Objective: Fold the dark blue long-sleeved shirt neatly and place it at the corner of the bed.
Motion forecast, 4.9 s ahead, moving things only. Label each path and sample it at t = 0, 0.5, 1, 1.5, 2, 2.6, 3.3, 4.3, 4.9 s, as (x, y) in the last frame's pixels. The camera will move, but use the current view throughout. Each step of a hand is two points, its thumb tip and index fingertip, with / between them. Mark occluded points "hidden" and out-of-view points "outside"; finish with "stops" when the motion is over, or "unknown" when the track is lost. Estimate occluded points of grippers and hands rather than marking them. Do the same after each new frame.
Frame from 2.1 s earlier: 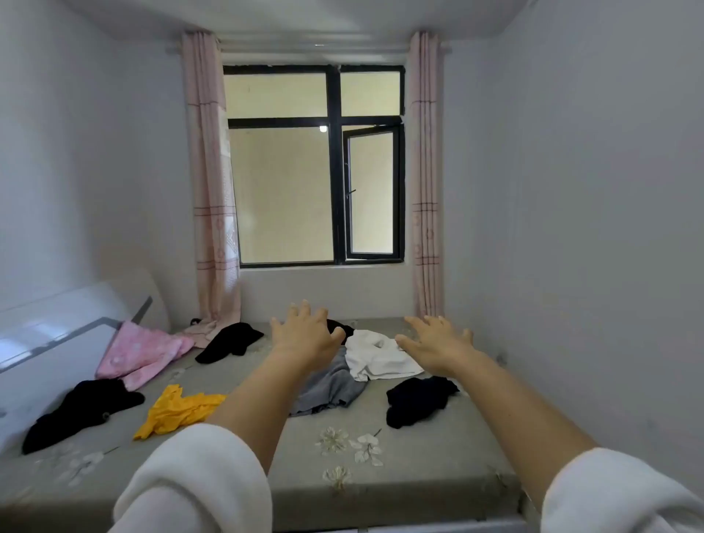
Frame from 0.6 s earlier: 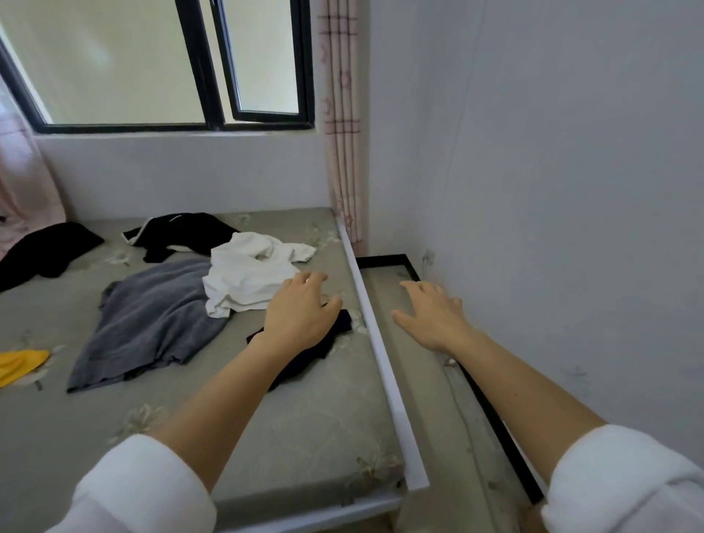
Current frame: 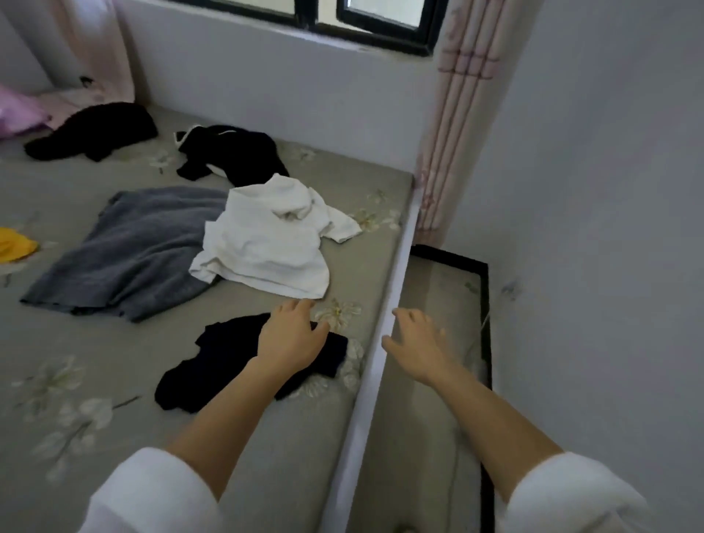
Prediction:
dark blue long-sleeved shirt: (233, 356) (233, 356) (233, 356) (269, 335) (265, 328) (296, 377) (295, 374) (267, 347) (264, 341)
left hand: (325, 317)/(311, 298) (277, 369)/(257, 367) (274, 333)/(249, 330) (223, 317)/(236, 322) (264, 336)/(269, 349) (250, 370)/(238, 336) (259, 350)/(236, 328) (268, 388)/(262, 378) (274, 386)/(272, 377)
right hand: (383, 332)/(394, 307) (340, 329)/(339, 314) (305, 334)/(306, 319) (289, 262)/(290, 264) (278, 271)/(272, 272) (283, 333)/(254, 322) (317, 334)/(300, 318) (339, 318)/(329, 319) (262, 354)/(223, 357)

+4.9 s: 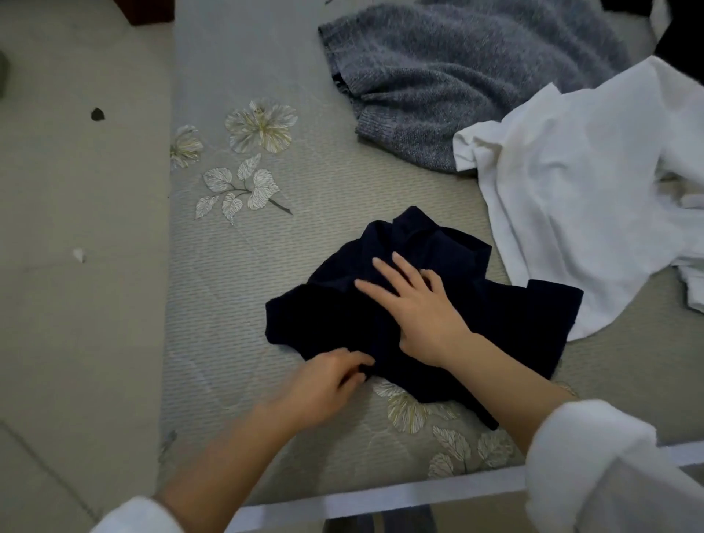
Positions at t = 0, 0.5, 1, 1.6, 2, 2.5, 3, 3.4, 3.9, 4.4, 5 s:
dark blue long-sleeved shirt: (424, 302) (429, 309) (460, 301) hidden hidden (592, 250) outside hidden (350, 243) (349, 315) (356, 315)
left hand: (364, 371)/(377, 357) (336, 303)/(327, 297) (199, 223)/(219, 217) unknown
right hand: (398, 323)/(362, 277) (398, 365)/(397, 356) (570, 269)/(554, 296) unknown

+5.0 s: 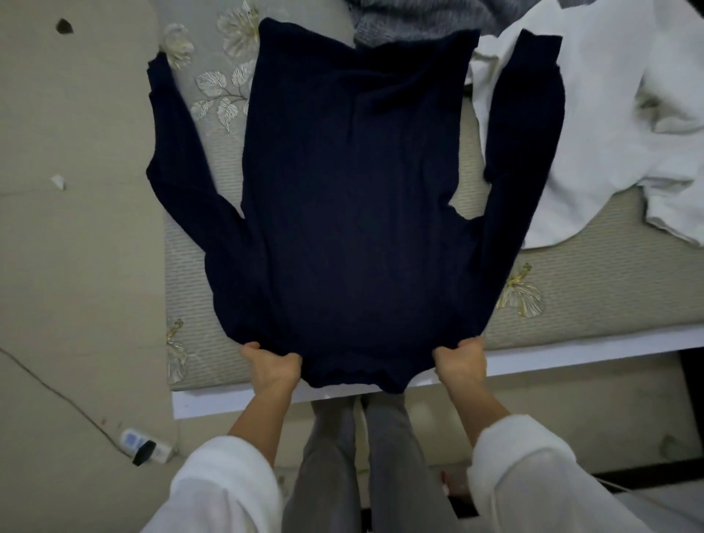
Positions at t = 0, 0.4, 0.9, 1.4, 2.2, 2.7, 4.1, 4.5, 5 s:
dark blue long-sleeved shirt: (352, 214) (351, 219) (349, 188) (350, 172) (353, 159) (340, 187) (374, 207) (362, 205) (368, 194)
left hand: (294, 363)/(260, 342) (290, 255)/(254, 217) (272, 77)/(252, 63) (296, 38)/(274, 34) (314, 84)/(306, 50) (424, 195)/(424, 165) (490, 301)/(497, 277) (377, 242)/(381, 244) (339, 113)/(333, 115)
right hand: (439, 355)/(460, 347) (426, 241)/(443, 229) (452, 83)/(460, 76) (455, 47)/(451, 51) (438, 63)/(460, 29) (551, 129)/(574, 114) (429, 147)/(415, 135) (454, 241)/(454, 241) (440, 280)/(449, 273)

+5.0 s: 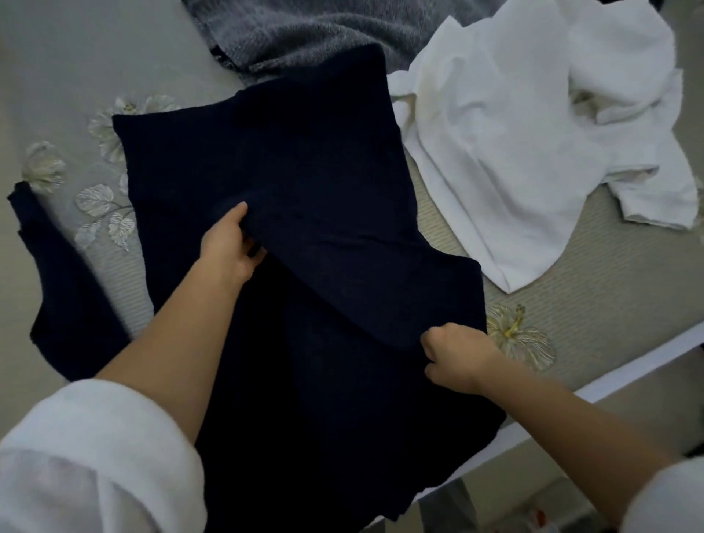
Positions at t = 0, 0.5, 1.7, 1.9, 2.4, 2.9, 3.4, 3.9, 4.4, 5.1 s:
dark blue long-sleeved shirt: (313, 286) (288, 299) (217, 322) (195, 334) (264, 295) (283, 297) (258, 313) (287, 298) (271, 293) (308, 278)
left hand: (252, 201)/(247, 203) (194, 248)/(179, 235) outside (42, 333)/(26, 346) (211, 444)/(218, 422) (208, 430)/(165, 403) (133, 478)/(134, 440) (257, 465)/(269, 415) (246, 456)/(239, 383) (264, 397)/(198, 361)
right hand: (429, 361)/(437, 356) (352, 347)/(353, 338) (217, 372)/(209, 313) (215, 331)/(220, 307) (222, 360)/(188, 335) (278, 216)/(289, 219) (243, 177)/(233, 167) (252, 234)/(287, 232) (246, 155)/(235, 161) (337, 175)/(335, 161)

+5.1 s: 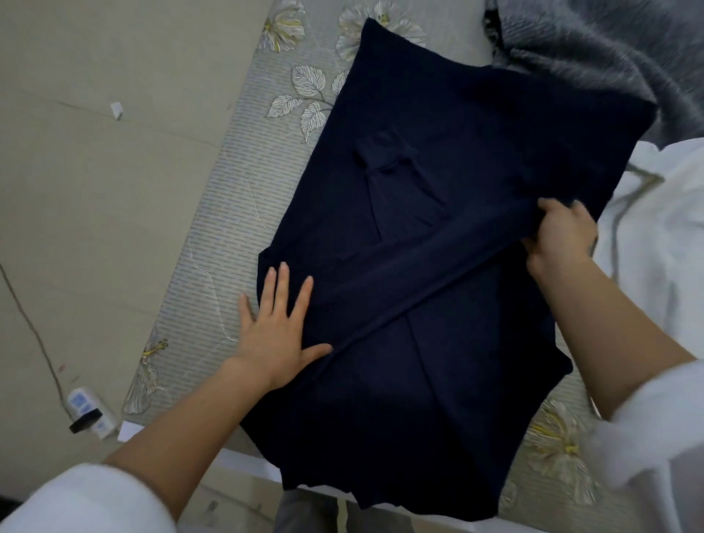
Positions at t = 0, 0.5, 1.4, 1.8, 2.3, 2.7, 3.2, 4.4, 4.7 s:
dark blue long-sleeved shirt: (429, 269) (425, 282) (408, 296) (416, 304) (417, 299) (411, 348) (418, 352) (440, 277) (438, 280)
left hand: (333, 339)/(305, 271) (316, 276)/(293, 237) (271, 354)/(255, 306) (251, 410)/(254, 365) (284, 438)/(304, 425) (315, 464)/(277, 484) (308, 384)/(322, 384) (330, 311)/(300, 274) (295, 310)/(265, 285)
right hand: (535, 205)/(540, 191) (447, 294)/(446, 298) (365, 414)/(366, 429) (500, 521)/(519, 488) (478, 497)/(471, 459) outside (543, 443)/(534, 433) (546, 398)/(573, 395) (540, 402)/(557, 431)

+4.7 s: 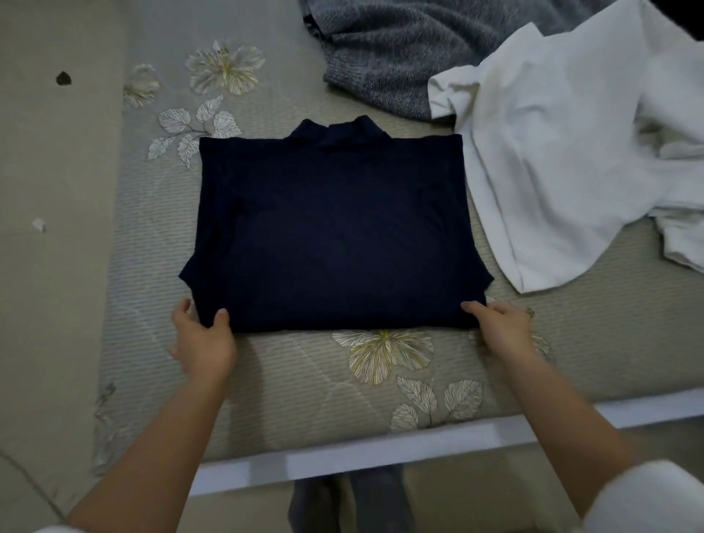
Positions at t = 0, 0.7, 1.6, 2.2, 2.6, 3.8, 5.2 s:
dark blue long-sleeved shirt: (336, 233) (347, 291) (240, 295) (273, 297) (232, 339) (473, 377) outside
left hand: (220, 307)/(187, 297) (302, 369)/(279, 323) (151, 334)/(209, 331) (217, 373)/(212, 370) (115, 349)/(84, 358) (375, 368)/(353, 336) outside
right hand: (464, 300)/(482, 316) (488, 351)/(492, 349) (179, 376)/(175, 390) (313, 282)/(324, 285) (314, 378)/(315, 398) (637, 402)/(626, 395) outside

